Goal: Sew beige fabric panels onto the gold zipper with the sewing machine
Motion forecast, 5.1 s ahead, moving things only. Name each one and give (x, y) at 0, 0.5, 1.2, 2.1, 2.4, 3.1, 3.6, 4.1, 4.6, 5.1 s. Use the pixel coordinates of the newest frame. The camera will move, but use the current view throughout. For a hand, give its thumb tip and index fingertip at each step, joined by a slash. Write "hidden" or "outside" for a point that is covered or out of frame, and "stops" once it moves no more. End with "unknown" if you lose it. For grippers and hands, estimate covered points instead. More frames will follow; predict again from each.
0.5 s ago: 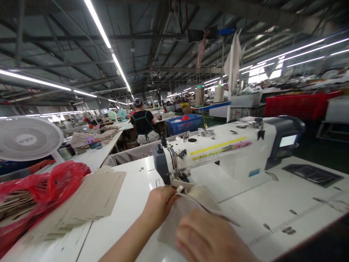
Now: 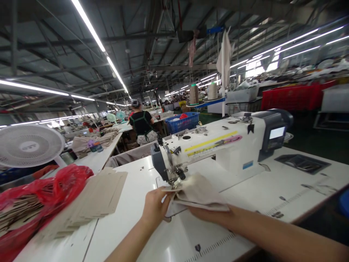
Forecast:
beige fabric panels with gold zipper: (192, 198) (196, 213) (198, 217) (193, 218) (192, 216) (196, 218) (194, 218) (194, 219) (191, 215) (191, 205)
left hand: (169, 194)/(174, 195) (174, 214)/(183, 198) (176, 211)/(182, 200) (175, 215)/(181, 198) (174, 215)/(181, 197) (176, 218)/(184, 200) (175, 217)/(179, 196) (175, 216)/(180, 196) (176, 217)/(180, 196) (174, 215)/(182, 207)

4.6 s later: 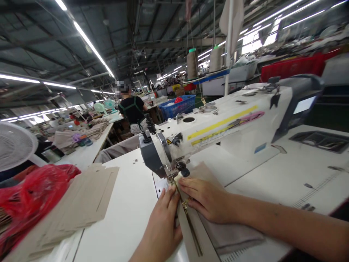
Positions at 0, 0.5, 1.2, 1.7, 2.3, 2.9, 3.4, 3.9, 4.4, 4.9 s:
beige fabric panels with gold zipper: (196, 216) (197, 206) (194, 204) (193, 196) (191, 189) (188, 186) (190, 185) (190, 184) (188, 180) (186, 175)
left hand: (178, 220)/(181, 193) (176, 220)/(185, 208) (175, 217)/(184, 209) (174, 208)/(183, 199) (170, 206)/(180, 190) (170, 206)/(178, 191) (171, 205)/(178, 194) (172, 212)/(183, 197) (168, 204)/(180, 192) (174, 195)/(172, 196)
right hand: (189, 203)/(177, 187) (203, 245)/(189, 227) (196, 233)/(188, 235) (195, 223)/(184, 219) (190, 221)/(181, 208) (180, 178)/(179, 178) (178, 178)/(180, 179) (189, 225)/(179, 208) (185, 209)/(175, 196) (181, 187)/(185, 193)

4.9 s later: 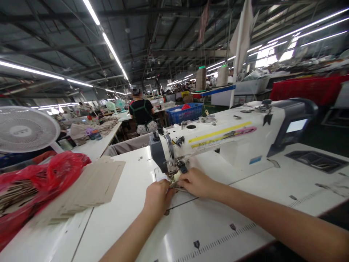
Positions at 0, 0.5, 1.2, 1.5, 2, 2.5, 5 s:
beige fabric panels with gold zipper: (184, 173) (186, 178) (186, 172) (185, 172) (185, 171) (184, 172) (198, 184)
left hand: (172, 189)/(170, 190) (171, 197)/(177, 192) (169, 192)/(174, 188) (171, 187)/(175, 188) (171, 186)/(174, 186) (170, 186)/(174, 186) (173, 193)/(175, 194)
right hand: (178, 182)/(182, 189) (182, 194)/(176, 193) (183, 185)/(174, 184) (180, 182)/(176, 186) (180, 182)/(175, 185) (179, 182)/(176, 185) (185, 151)/(186, 149)

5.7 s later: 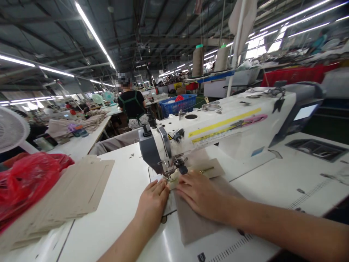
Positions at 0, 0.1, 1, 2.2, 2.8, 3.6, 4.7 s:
beige fabric panels with gold zipper: (198, 182) (198, 181) (197, 182) (197, 180) (197, 176) stops
left hand: (166, 192)/(172, 187) (166, 191)/(172, 187) (161, 186)/(169, 184) (173, 189)/(174, 185) (171, 187)/(172, 184) (165, 187)/(171, 185) (165, 185)/(170, 184)
right hand: (179, 191)/(179, 193) (180, 186)/(175, 184) (178, 196)/(177, 191) (179, 185)/(174, 185) (177, 183)/(174, 184) (175, 181)/(172, 183) unknown

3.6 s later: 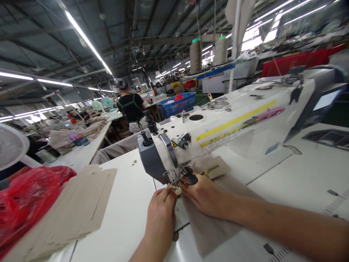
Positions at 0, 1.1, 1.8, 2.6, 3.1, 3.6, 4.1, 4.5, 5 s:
beige fabric panels with gold zipper: (205, 182) (204, 182) (184, 239) (195, 234) (194, 232) (193, 230) (194, 231) (199, 248) outside
left hand: (172, 197)/(179, 195) (173, 195)/(179, 193) (174, 209)/(181, 207) (180, 208)/(183, 196) (179, 205)/(182, 195) (180, 204)/(181, 194) (180, 206)/(183, 196) (170, 217)/(172, 202) outside

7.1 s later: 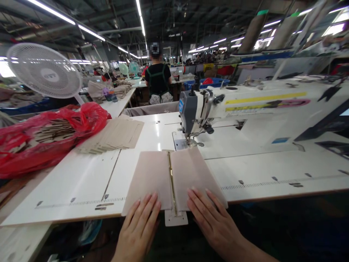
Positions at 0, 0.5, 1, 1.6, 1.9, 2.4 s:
beige fabric panels with gold zipper: (172, 184) (173, 193) (173, 189) (170, 196) (165, 204) (163, 216)
left hand: (153, 223)/(161, 207) (168, 176)/(165, 158) (162, 167)/(161, 155) (163, 165)/(157, 173) (156, 174)/(155, 179) (153, 175)/(151, 185)
right hand: (199, 220)/(188, 205) (177, 172)/(173, 156) (176, 168)/(172, 156) (169, 164)/(171, 171) (166, 172)/(167, 180) (162, 176)/(168, 185)

